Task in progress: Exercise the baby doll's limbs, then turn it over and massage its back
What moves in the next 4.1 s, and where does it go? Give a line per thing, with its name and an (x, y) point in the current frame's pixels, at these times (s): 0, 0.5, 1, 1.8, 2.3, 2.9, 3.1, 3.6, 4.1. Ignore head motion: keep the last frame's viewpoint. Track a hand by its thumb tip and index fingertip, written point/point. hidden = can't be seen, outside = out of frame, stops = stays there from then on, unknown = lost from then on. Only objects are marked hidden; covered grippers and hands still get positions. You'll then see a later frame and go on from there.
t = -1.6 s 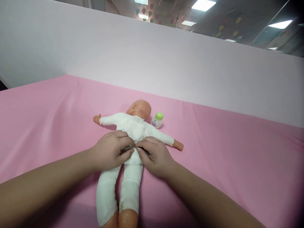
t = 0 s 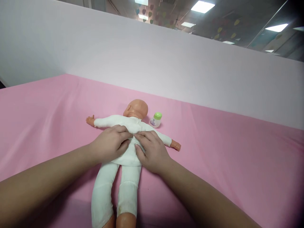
baby doll in white cloth: (131, 144) (130, 143) (132, 143) (132, 144) (132, 144) (131, 146) (130, 144) (129, 143) (132, 136)
left hand: (128, 139)/(132, 140) (129, 135)/(126, 142) (131, 137)/(136, 134) (131, 136)/(136, 130) (131, 137)/(137, 126) (130, 136)/(134, 125) (126, 130)/(125, 124) (124, 128)/(109, 138) unknown
right hand: (137, 145)/(132, 135) (138, 137)/(137, 144) (139, 139)/(135, 132) (138, 139)/(136, 127) (138, 139)/(137, 126) (138, 138)/(139, 126) (142, 136)/(143, 127) (143, 136)/(145, 126) (147, 130)/(144, 125)

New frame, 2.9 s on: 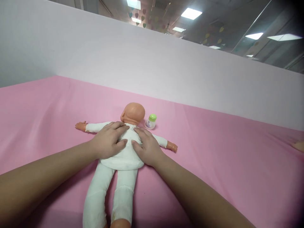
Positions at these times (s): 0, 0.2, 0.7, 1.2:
baby doll in white cloth: (126, 149) (125, 147) (124, 146) (127, 139)
left hand: (125, 138)/(129, 128) (121, 133)/(120, 127) (118, 131)/(103, 142) unknown
right hand: (134, 141)/(134, 129) (137, 138)/(138, 129) (138, 139)/(140, 129) (142, 132)/(139, 128)

